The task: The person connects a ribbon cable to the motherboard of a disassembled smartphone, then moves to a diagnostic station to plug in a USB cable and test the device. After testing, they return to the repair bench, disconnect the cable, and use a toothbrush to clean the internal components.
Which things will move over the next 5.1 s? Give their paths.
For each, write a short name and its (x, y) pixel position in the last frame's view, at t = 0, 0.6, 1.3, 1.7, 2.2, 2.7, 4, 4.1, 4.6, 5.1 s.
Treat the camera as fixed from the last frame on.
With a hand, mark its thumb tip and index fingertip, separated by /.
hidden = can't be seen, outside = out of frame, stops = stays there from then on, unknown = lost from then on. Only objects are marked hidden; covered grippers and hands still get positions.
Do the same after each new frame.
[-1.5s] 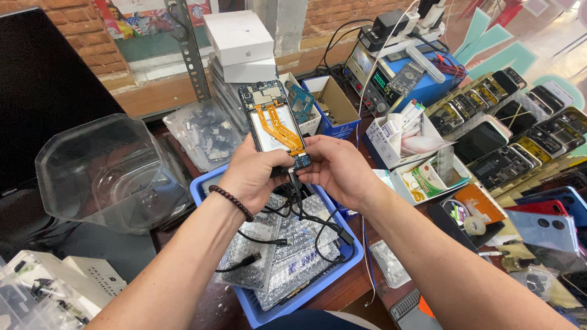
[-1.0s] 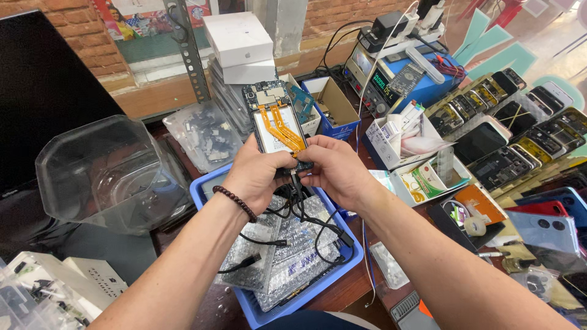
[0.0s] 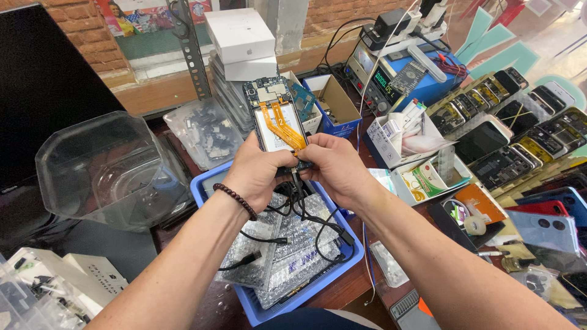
right hand: (301, 151)/(300, 147) (302, 149)/(301, 146) (305, 147)/(302, 145) (302, 151)/(300, 146) (303, 149)/(300, 145) (313, 136)/(297, 146) (314, 144)/(302, 144) stops

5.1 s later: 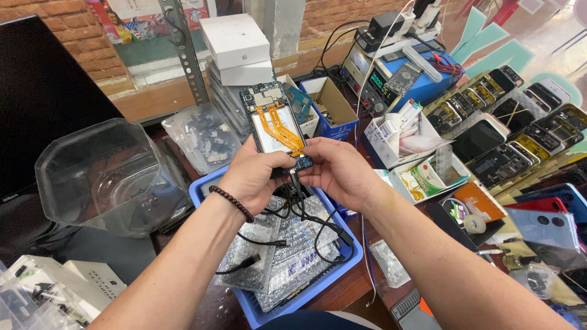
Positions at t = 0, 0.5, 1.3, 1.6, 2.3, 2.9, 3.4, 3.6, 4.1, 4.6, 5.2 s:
disassembled smartphone: (275, 127) (273, 127) (274, 128) (297, 137) (303, 143) (307, 145) (281, 134) stops
orange ribbon cable: (272, 133) (270, 133) (272, 133) (293, 142) (299, 149) (303, 150) (279, 138) stops
left hand: (291, 161)/(285, 133) (289, 160)/(283, 133) (292, 161)/(284, 134) (309, 176)/(306, 143) (313, 185)/(311, 151) (316, 185)/(314, 152) (298, 169)/(291, 138) stops
right hand: (309, 148)/(299, 147) (313, 142)/(300, 148) (306, 153)/(304, 152) (308, 108)/(298, 112) (309, 118)/(307, 117) (306, 118)/(300, 118) (306, 157)/(304, 150) (304, 160)/(302, 152) (304, 158)/(302, 152) stops

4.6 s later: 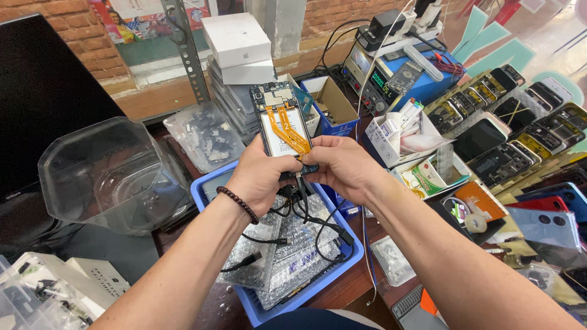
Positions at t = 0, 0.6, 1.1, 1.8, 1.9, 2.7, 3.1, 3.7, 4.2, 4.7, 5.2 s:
disassembled smartphone: (283, 130) (282, 129) (273, 123) (260, 123) (261, 122) (262, 128) (258, 125) (259, 119) (246, 112) (284, 134) (326, 139)
black multi-head USB cable: (316, 220) (316, 220) (316, 220) (316, 205) (317, 203) (321, 204) (321, 202) (319, 201) (326, 182) (334, 192) (340, 194)
orange ribbon cable: (281, 135) (280, 134) (272, 128) (259, 128) (260, 127) (262, 133) (258, 130) (258, 125) (246, 117) (282, 138) (324, 144)
left hand: (299, 165)/(293, 135) (299, 164)/(292, 135) (291, 156)/(284, 128) (281, 147)/(271, 126) (284, 146)/(269, 129) (287, 151)/(275, 137) (285, 147)/(273, 132) (284, 144)/(272, 129) (271, 136)/(259, 121) (301, 158)/(292, 144) (344, 174)/(339, 153)
right hand: (305, 156)/(303, 149) (304, 154)/(302, 148) (307, 147)/(301, 148) (301, 160)/(299, 162) (300, 164)/(298, 165) (299, 165)/(299, 167) (295, 169)/(298, 166) (294, 166)/(299, 162) (325, 137)/(330, 131) (357, 151)/(359, 153) (378, 165)/(382, 152)

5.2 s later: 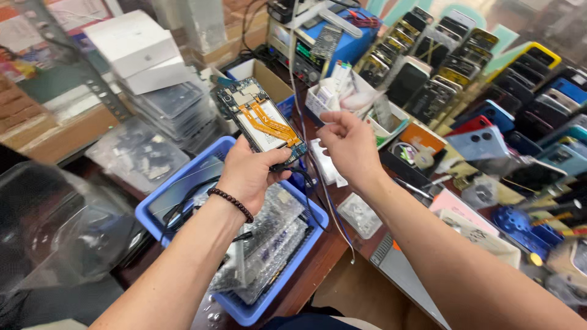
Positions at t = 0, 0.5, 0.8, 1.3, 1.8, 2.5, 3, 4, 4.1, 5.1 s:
disassembled smartphone: (260, 122) (413, 140) (520, 164) outside outside outside outside outside outside outside
orange ribbon cable: (260, 127) (412, 145) (521, 169) outside outside outside outside outside outside outside
left hand: (288, 151)/(278, 132) (427, 180)/(425, 154) (539, 207)/(541, 182) outside outside outside outside outside outside outside
right hand: (320, 133)/(321, 119) (460, 156)/(458, 138) (568, 182)/(543, 174) outside outside unknown

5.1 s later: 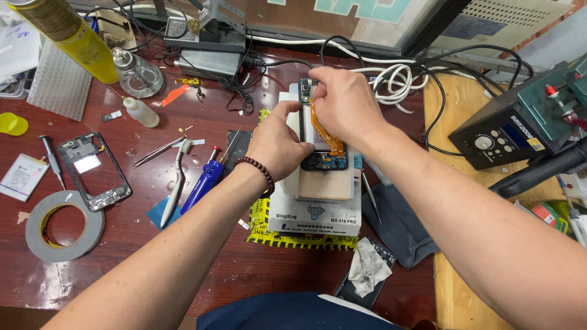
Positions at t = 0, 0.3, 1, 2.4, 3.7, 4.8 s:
orange ribbon cable: (319, 128) (317, 126) (317, 127) (316, 122) (321, 147) (317, 160)
left hand: (308, 149)/(297, 107) (308, 148)/(292, 102) (307, 147)/(294, 102) (316, 151)/(296, 107) (331, 133)/(339, 135) (331, 143)/(337, 148)
right hand: (323, 93)/(311, 71) (323, 98)/(310, 73) (336, 97)/(324, 71) (338, 151)/(342, 148) (356, 128)/(344, 124) (355, 137)/(346, 131)

